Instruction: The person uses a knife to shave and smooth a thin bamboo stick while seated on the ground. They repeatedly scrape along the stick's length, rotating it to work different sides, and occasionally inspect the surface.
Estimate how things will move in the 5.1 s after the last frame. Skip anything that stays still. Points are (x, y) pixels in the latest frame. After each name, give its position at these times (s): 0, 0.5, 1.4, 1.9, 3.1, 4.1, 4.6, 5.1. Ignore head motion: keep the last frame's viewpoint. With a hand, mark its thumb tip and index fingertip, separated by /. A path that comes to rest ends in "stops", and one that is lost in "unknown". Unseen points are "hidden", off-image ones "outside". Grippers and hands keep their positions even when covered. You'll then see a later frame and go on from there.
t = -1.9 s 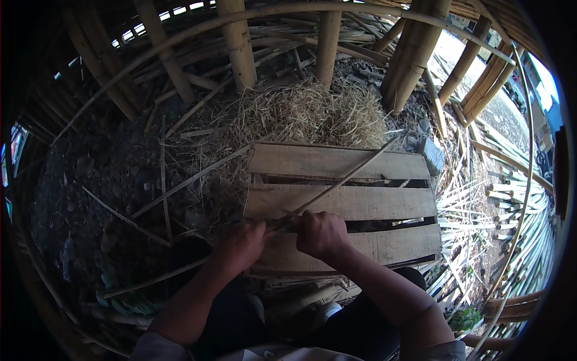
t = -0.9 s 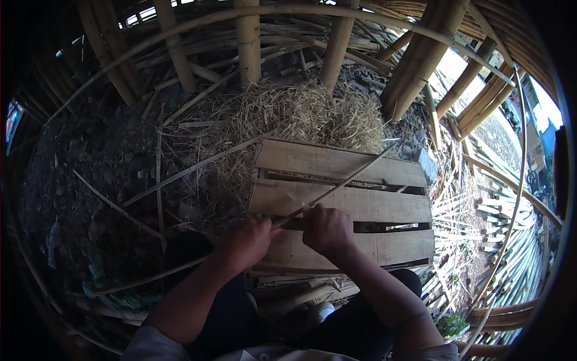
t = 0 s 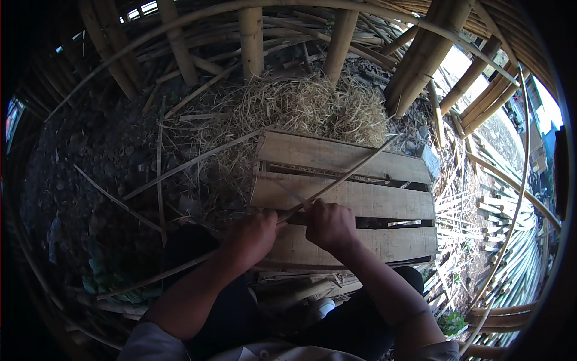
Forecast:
knife: (302, 200) (314, 198) (324, 181) (321, 186) (304, 202) (325, 192) (314, 204) (319, 194)
left hand: (279, 226)/(267, 226) (280, 227)/(265, 227) (278, 225)/(262, 231) stops
right hand: (306, 211)/(313, 216) (309, 210)/(316, 214) (324, 194)/(332, 202) (327, 198)/(336, 208) (310, 213)/(318, 217) (325, 201)/(334, 209) (320, 205)/(329, 210) (328, 195)/(337, 202)

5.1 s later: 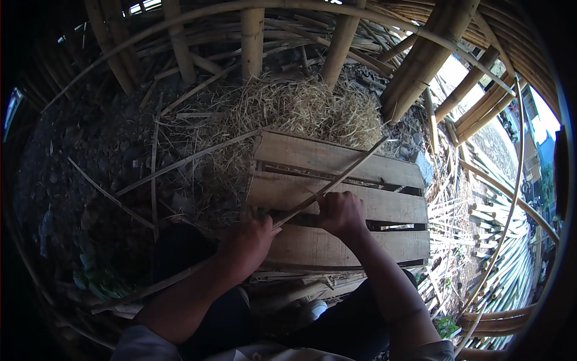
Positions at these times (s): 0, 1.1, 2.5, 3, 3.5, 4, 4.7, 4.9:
knife: (316, 195) (303, 204) (326, 189) (315, 200) (292, 212) (285, 212) (327, 183) (293, 208)
right hand: (325, 196)/(334, 203) (326, 202)/(327, 208) (327, 200)/(332, 212) (329, 199)/(334, 212) (321, 202)/(323, 210) (304, 209)/(308, 219) (339, 186)/(342, 198) (313, 197)/(317, 204)

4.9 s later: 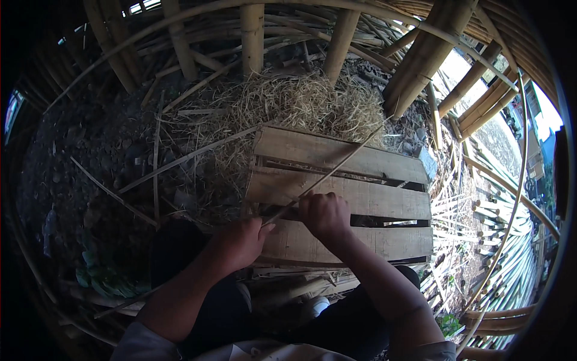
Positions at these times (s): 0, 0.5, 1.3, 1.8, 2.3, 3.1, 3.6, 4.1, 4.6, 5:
knife: (295, 203) (308, 195) (296, 210) (301, 207) (304, 204) (293, 205) (305, 199) (326, 183) (325, 184) (314, 199)
right hand: (315, 192)/(319, 199) (323, 191)/(326, 196) (302, 219)/(309, 225) (307, 213)/(315, 218) (306, 211)/(316, 221) (305, 214)/(314, 219) (313, 207)/(324, 214) (325, 197)/(335, 203) (330, 194)/(340, 203) (314, 205)/(325, 212)

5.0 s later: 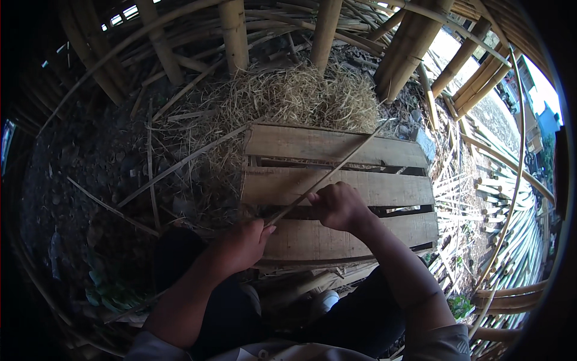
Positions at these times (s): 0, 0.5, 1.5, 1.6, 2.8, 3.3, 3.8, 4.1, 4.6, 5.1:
knife: (309, 195) (289, 206) (342, 162) (335, 162) (273, 209) (277, 205) (295, 181) (276, 200) (282, 196) (322, 183)
right hand: (310, 201)/(322, 207) (298, 215)/(311, 217) (330, 177)/(342, 187) (329, 177)/(341, 188) (284, 210)/(300, 220) (279, 209)/(297, 214) (291, 203)/(306, 208) (283, 208)/(299, 213) (291, 202)/(304, 209) (322, 192)/(327, 198)

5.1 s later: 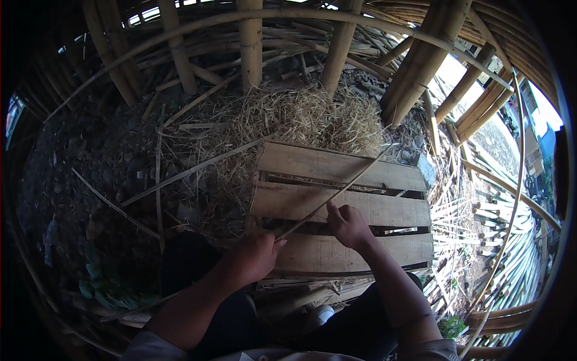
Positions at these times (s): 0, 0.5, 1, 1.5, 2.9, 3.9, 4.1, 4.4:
knife: (327, 201) (293, 225) (331, 198) (303, 217) (304, 216) (317, 208) (320, 204) (314, 211)
left hand: (283, 243)/(270, 250) (282, 245)/(272, 247) (286, 245)/(274, 251) (283, 237)/(271, 249) (287, 236)/(271, 247) (286, 235)/(272, 246) (288, 231)/(273, 243) (287, 238)/(271, 249)
right hand: (327, 210)/(330, 215) (322, 218)/(322, 224) (344, 204)/(345, 212) (320, 212)/(324, 218) (316, 215)/(320, 234) (328, 204)/(333, 213) (328, 198)/(333, 210) (330, 202)/(337, 218)

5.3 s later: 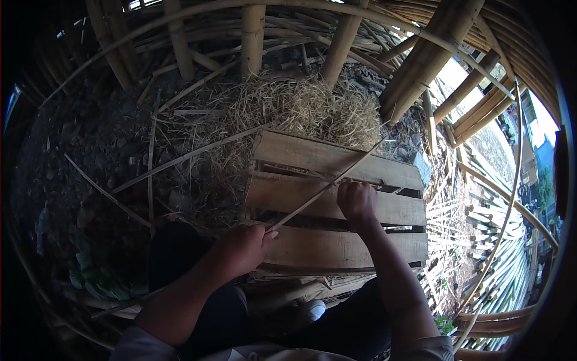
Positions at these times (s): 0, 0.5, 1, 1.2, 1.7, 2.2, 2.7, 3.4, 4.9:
thin bamboo stick: (270, 229) (266, 231) (266, 231) (266, 230) (268, 235) (266, 235) (264, 236) (262, 239) (256, 237)
knife: (332, 182) (307, 202) (313, 196) (353, 167) (313, 200) (306, 206) (301, 206) (292, 217) (302, 208)
left hand: (272, 235)/(256, 244) (270, 235)/(256, 244) (270, 235)/(255, 244) (271, 235)/(256, 242) (269, 242)/(254, 246) (268, 242)/(253, 247) (267, 242)/(253, 249) (262, 245)/(248, 252) (260, 242)/(245, 249)
right hand: (335, 187)/(341, 197) (331, 192)/(334, 202) (329, 190)/(335, 201) (360, 173)/(361, 188) (321, 204)/(326, 210) (322, 205)/(326, 210) (315, 212)/(320, 218) (321, 206)/(321, 211) (324, 195)/(330, 206)

